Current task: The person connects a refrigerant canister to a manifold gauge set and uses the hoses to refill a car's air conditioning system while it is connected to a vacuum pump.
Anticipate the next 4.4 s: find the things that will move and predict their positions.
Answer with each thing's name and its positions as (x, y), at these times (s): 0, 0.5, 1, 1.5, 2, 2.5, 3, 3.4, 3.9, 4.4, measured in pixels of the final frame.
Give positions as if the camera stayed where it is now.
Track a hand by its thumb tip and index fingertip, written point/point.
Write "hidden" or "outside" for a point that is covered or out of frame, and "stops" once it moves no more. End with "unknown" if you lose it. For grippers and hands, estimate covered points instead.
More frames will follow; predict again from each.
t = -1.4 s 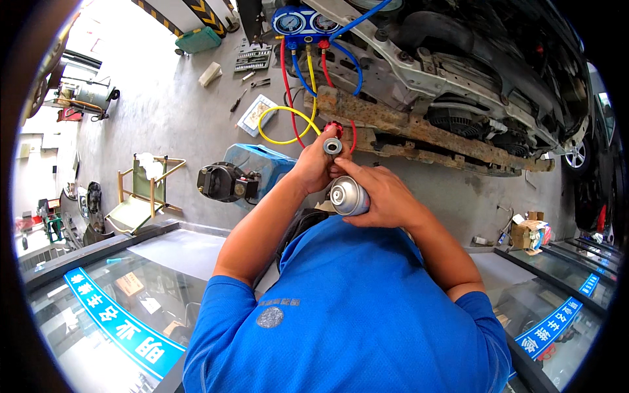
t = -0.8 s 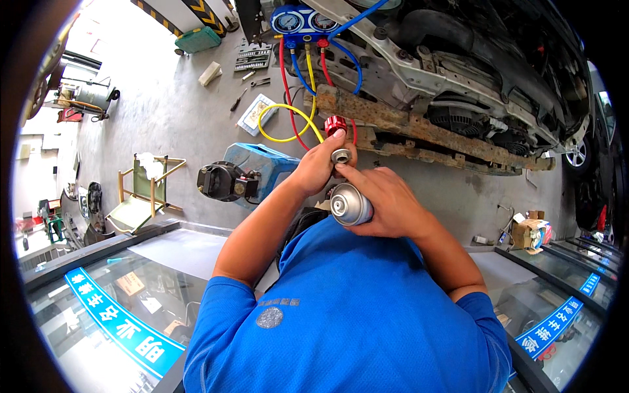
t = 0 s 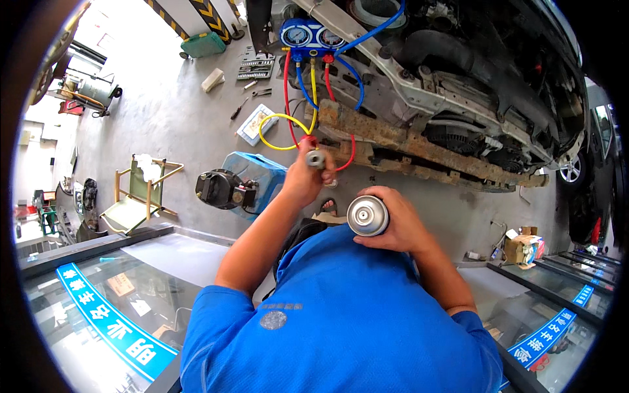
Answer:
silver refrigerant canister: (368, 216) (384, 186) (390, 164) (389, 189) (357, 227) (315, 219) (247, 191) (231, 201) (236, 198) (233, 195)
yellow charging hose with red-knobbed can tap: (285, 117) (299, 146) (286, 147) (291, 174) (313, 167) (288, 149) (255, 144) (238, 152) (238, 145) (239, 146)
left hand: (304, 140)/(324, 167) (252, 179)/(273, 175) (270, 195)/(285, 181) (300, 227)/(310, 209) (307, 238)/(324, 222) (279, 242)/(300, 225) (287, 301)/(296, 283) (292, 314)/(298, 296) (247, 322)/(252, 306) (198, 266)/(209, 267)
right hand: (361, 238)/(366, 191) (377, 203)/(389, 167) (391, 180)/(391, 145) (400, 202)/(380, 178) (372, 229)/(345, 221) (329, 220)/(304, 211) (252, 195)/(233, 183) (233, 202)/(218, 196) (238, 200)/(222, 194) (234, 200)/(225, 193)

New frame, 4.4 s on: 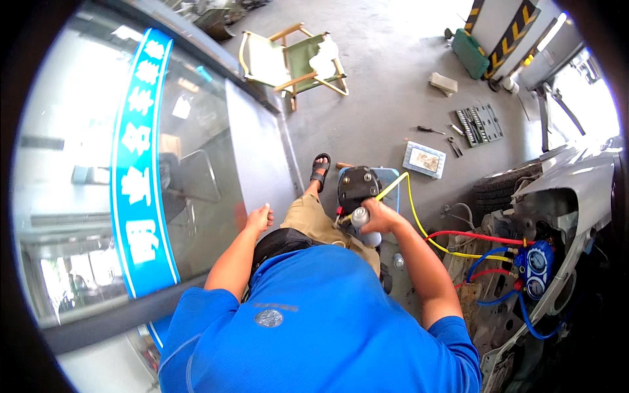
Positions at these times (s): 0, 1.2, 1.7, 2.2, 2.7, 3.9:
silver refrigerant canister: (366, 225) (346, 228) (347, 223) (358, 211) (399, 130) hidden
left hand: (269, 203)/(273, 212) (292, 128)/(294, 127) (316, 104)/(312, 107) (295, 90)/(291, 97) (312, 55)/(308, 62) outside
right hand: (363, 232)/(363, 212) (345, 233)/(360, 227) (338, 229)/(354, 219) (366, 228)/(379, 220) (386, 128)/(415, 134) (428, 106)/(431, 119)

